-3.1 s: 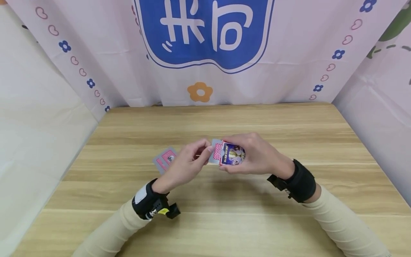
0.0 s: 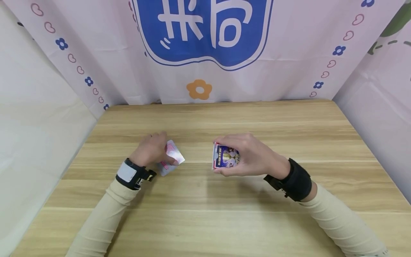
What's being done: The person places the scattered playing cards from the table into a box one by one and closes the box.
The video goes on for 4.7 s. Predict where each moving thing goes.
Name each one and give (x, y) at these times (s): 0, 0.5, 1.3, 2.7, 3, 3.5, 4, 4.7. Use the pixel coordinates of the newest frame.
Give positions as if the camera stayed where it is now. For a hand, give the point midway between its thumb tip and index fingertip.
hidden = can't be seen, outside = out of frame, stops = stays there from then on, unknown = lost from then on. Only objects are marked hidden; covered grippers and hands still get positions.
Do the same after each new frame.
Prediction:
pink-backed playing card: (172, 152) (171, 147) (185, 146) (194, 152) (196, 150) (200, 145) (204, 148) (207, 146)
left hand: (165, 154) (167, 143) (182, 143) (193, 144) (195, 142) (198, 136) (201, 139) (203, 148)

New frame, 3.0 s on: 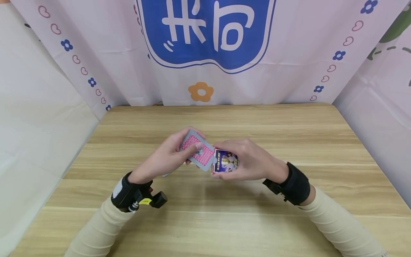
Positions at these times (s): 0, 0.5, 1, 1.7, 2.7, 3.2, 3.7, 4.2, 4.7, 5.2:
purple playing card box: (226, 161) (228, 155) (227, 155) (234, 152) (234, 154) (234, 154) (237, 155) (237, 151) (239, 155) (241, 154)
pink-backed playing card: (198, 151) (203, 146) (206, 148) (209, 147) (211, 148) (212, 149) (212, 150) (211, 148) (212, 152) (205, 149)
left hand: (198, 143) (200, 137) (203, 139) (205, 149) (207, 151) (207, 152) (209, 155) (204, 157) (206, 159) (200, 152)
right hand: (209, 162) (210, 156) (210, 157) (216, 154) (215, 156) (216, 154) (218, 156) (219, 153) (222, 157) (225, 157)

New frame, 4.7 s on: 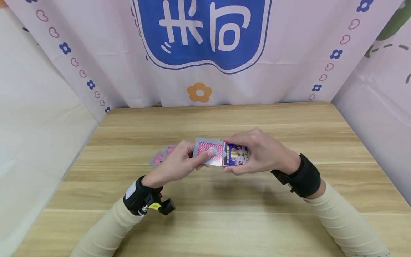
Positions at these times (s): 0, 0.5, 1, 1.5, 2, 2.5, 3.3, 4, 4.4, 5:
pink-backed playing card: (210, 152) (203, 149) (206, 153) (206, 148) (208, 148) (212, 148) (219, 151) (220, 153) (222, 154) (224, 156)
left hand: (204, 159) (198, 152) (203, 157) (204, 150) (206, 150) (208, 154) (208, 148) (210, 153) (213, 155) (207, 159)

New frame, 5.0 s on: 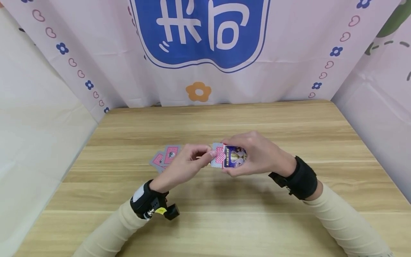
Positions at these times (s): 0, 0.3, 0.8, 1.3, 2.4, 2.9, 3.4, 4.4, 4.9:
pink-backed playing card: (171, 155) (171, 155) (171, 155) (171, 155) hidden (170, 155) (184, 151) (198, 152) (198, 150)
left hand: (206, 159) (207, 159) (213, 163) (214, 163) (191, 146) (166, 153) (182, 150) (200, 147) (199, 144)

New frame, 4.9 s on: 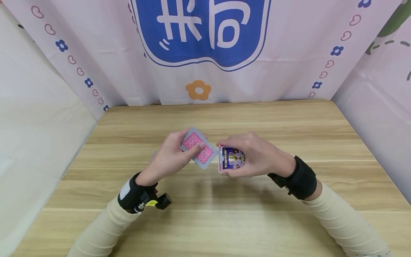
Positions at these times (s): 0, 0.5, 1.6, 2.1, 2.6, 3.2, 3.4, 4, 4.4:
purple playing card box: (232, 158) (231, 158) (228, 149) (233, 147) (233, 149) (230, 153) stops
pink-backed playing card: (198, 148) (203, 152) (215, 146) (221, 145) (223, 148) (222, 152) hidden hidden hidden
left hand: (199, 143) (203, 148) (203, 141) (205, 147) (206, 150) (208, 157) (209, 159) (174, 155) (156, 161)
right hand: (215, 161) (214, 161) (212, 151) (215, 149) (215, 150) (212, 155) stops

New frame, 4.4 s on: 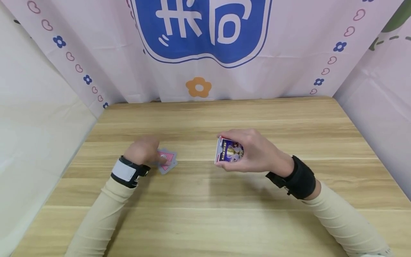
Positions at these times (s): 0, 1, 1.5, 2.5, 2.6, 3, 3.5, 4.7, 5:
pink-backed playing card: (161, 157) (191, 144) (195, 149) (195, 150) (196, 150) (196, 151) (196, 152) (203, 147) (211, 150)
left hand: (156, 159) (190, 140) (196, 144) (196, 146) (196, 147) (197, 147) (198, 148) (203, 141) (207, 141)

